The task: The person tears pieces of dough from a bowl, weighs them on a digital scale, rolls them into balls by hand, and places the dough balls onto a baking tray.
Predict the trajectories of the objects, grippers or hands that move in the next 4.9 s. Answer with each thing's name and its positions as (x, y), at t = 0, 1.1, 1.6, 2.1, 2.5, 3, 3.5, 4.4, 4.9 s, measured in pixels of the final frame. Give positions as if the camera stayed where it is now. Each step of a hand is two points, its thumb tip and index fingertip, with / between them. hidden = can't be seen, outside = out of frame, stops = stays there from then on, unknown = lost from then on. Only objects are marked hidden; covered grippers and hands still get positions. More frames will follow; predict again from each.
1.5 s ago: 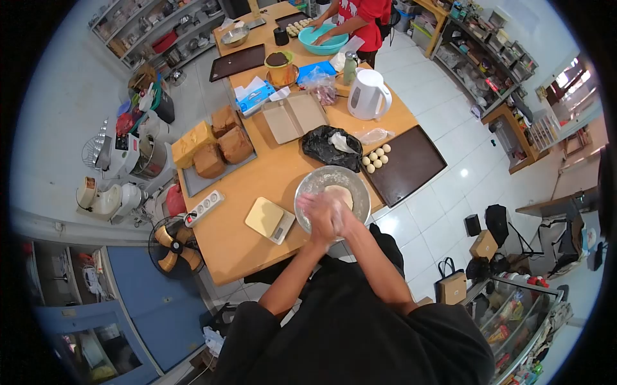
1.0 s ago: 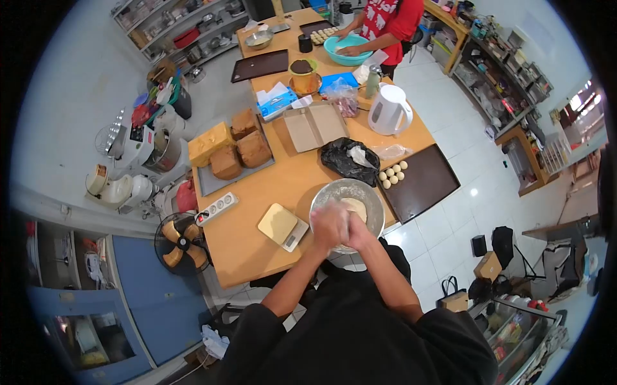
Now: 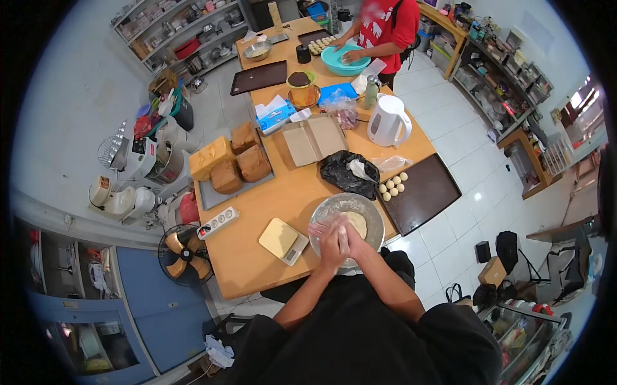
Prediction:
left hand: (338, 227)/(340, 217) (319, 226)/(314, 211) (325, 227)/(327, 221) (340, 246)/(338, 228) (315, 229)/(327, 227) (323, 211)/(343, 210) (312, 227)/(325, 217) (339, 204)/(353, 210) (324, 225)/(331, 218)
right hand: (336, 215)/(318, 220) (321, 211)/(306, 211) (319, 211)/(298, 212) (327, 219)/(305, 224) (334, 222)/(338, 223) (374, 204)/(350, 210) (359, 205)/(353, 214) (350, 209)/(345, 212) (349, 204)/(337, 209)

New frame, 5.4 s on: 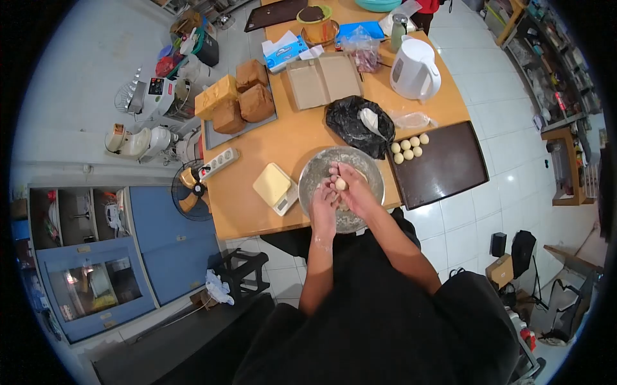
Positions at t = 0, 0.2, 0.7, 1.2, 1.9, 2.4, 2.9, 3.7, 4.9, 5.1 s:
small round dough ball: (340, 184) (341, 188) (324, 189) (315, 198) (336, 203) (325, 204) (327, 205) (314, 199) hidden hidden
left hand: (320, 186)/(330, 179) (320, 189)/(331, 183) (305, 179)/(318, 183) (305, 187)/(312, 192) (306, 188)/(314, 185) (316, 189)/(324, 191) (296, 191)/(317, 196) (299, 186)/(319, 193) (343, 193)/(350, 189) (346, 196)/(355, 189)
right hand: (343, 167)/(333, 165) (343, 172)/(334, 169) (352, 158)/(331, 156) (345, 174)/(331, 172) (339, 187)/(328, 194) (331, 194)/(321, 193) (334, 180)/(322, 185) (336, 187)/(322, 188) (352, 189)/(338, 195) (345, 186)/(332, 189)

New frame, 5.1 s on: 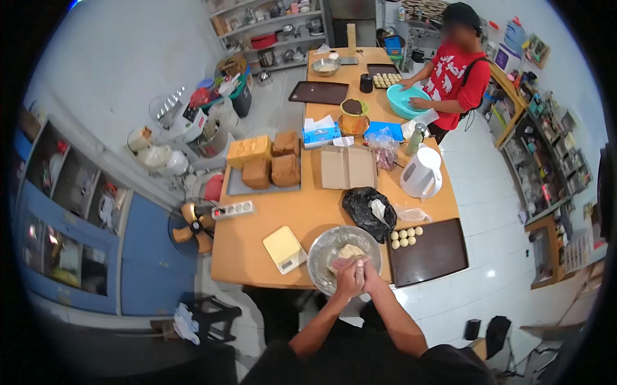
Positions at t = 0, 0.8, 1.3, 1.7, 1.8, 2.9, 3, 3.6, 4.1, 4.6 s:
small round dough ball: hidden hidden hidden hidden (340, 267) (278, 239) stops
left hand: (359, 262)/(365, 259) (348, 267)/(350, 268) (344, 274)/(346, 267) (343, 271)/(345, 270) (343, 270)/(344, 270) (279, 246)/(280, 236) (281, 248)/(281, 238) (339, 270)/(337, 262) (333, 272)/(332, 270) (338, 267)/(338, 260)
right hand: (353, 257)/(342, 258) (348, 252)/(334, 249) (342, 261)/(324, 257) (346, 261)/(331, 257) (347, 258)/(333, 256) (353, 271)/(345, 271) (356, 270)/(350, 269) (346, 272)/(340, 256) stops

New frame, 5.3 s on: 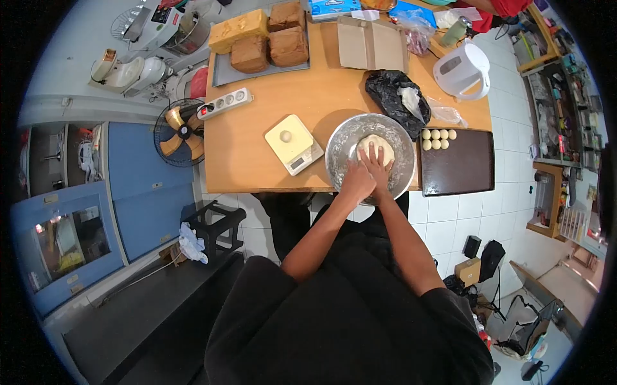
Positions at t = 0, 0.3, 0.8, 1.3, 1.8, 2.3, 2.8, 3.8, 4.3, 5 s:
small round dough ball: (285, 136) (285, 136) (285, 136) (285, 139) (285, 143) hidden hidden (456, 162) (454, 143) (454, 143)
left hand: (366, 173)/(361, 166) (359, 168)/(357, 163) (348, 160)/(349, 154) (291, 143)/(290, 129) (277, 133)/(287, 135) (330, 169)/(331, 166) (350, 172)/(353, 171) (371, 173)/(370, 173) (369, 177)/(368, 176) (366, 176)/(365, 175)
right hand: (360, 167)/(360, 148) (365, 175)/(361, 154) (366, 170)/(362, 159) (360, 181)/(359, 164) (353, 174)/(353, 158) (329, 155)/(312, 151) (335, 159)/(319, 158) (451, 159)/(455, 156) (452, 149)/(460, 142) (452, 147)/(459, 141)

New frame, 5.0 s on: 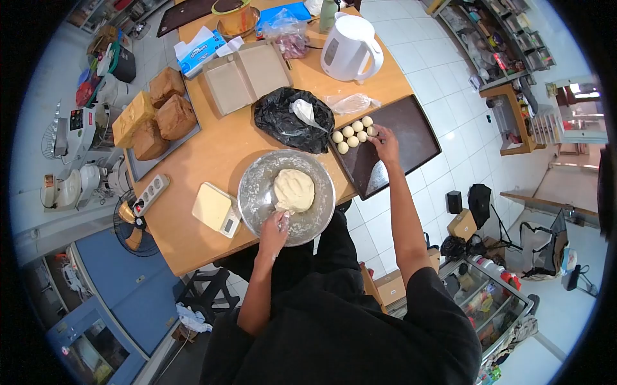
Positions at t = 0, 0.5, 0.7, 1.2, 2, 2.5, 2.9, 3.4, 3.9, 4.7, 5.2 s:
small lumpy dough piece: hidden hidden hidden hidden hidden (267, 211) (259, 213) (226, 208) (201, 204) (209, 202) (209, 202)
left hand: (286, 216)/(287, 214) (286, 216)/(288, 214) (286, 215)/(287, 213) (292, 213)/(277, 192) (280, 205)/(281, 200) (271, 214)/(263, 211) (245, 206)/(257, 204) (211, 218)/(217, 210) (198, 204)/(193, 200) (268, 213)/(266, 207) (281, 205)/(275, 199)
right hand: (370, 137)/(376, 126) (373, 141)/(378, 126) (375, 141)/(377, 128) (374, 141)/(379, 127) (291, 210)/(279, 187) (289, 205)/(277, 186) (290, 210)/(280, 191) (277, 217)/(271, 205) (273, 214)/(270, 204) (281, 195)/(278, 188) (284, 192)/(280, 185)

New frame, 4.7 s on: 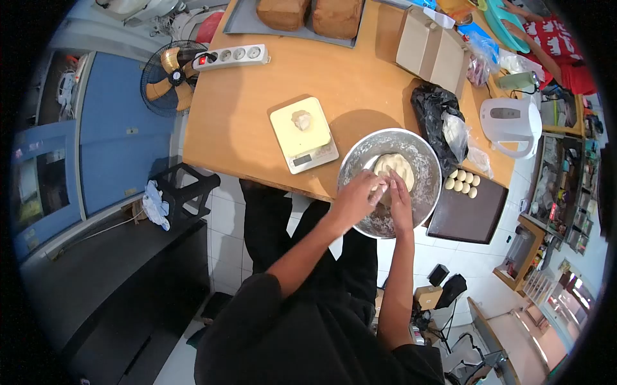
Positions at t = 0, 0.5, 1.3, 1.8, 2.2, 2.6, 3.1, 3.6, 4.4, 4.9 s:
small lumpy dough piece: (302, 120) (302, 120) (302, 120) (300, 119) (302, 117) (347, 150) (383, 187) (400, 202) (359, 190) (319, 183)
left hand: (381, 193)/(383, 185) (377, 187)/(375, 177) (342, 162)/(344, 148) (309, 135)/(298, 113) (305, 124)/(300, 108) (356, 163)/(354, 146) (387, 198)/(390, 184) (402, 214)/(399, 202) (370, 199)/(371, 182) (322, 181)/(321, 183)
right hand: (395, 183)/(392, 172) (397, 182)/(392, 170) (388, 178)/(386, 168) (400, 173)/(397, 168) (402, 181)/(401, 172) (378, 173)/(379, 163) (400, 190)/(397, 188) (416, 206)/(414, 204) (384, 188)/(383, 191) (393, 185)/(391, 187)

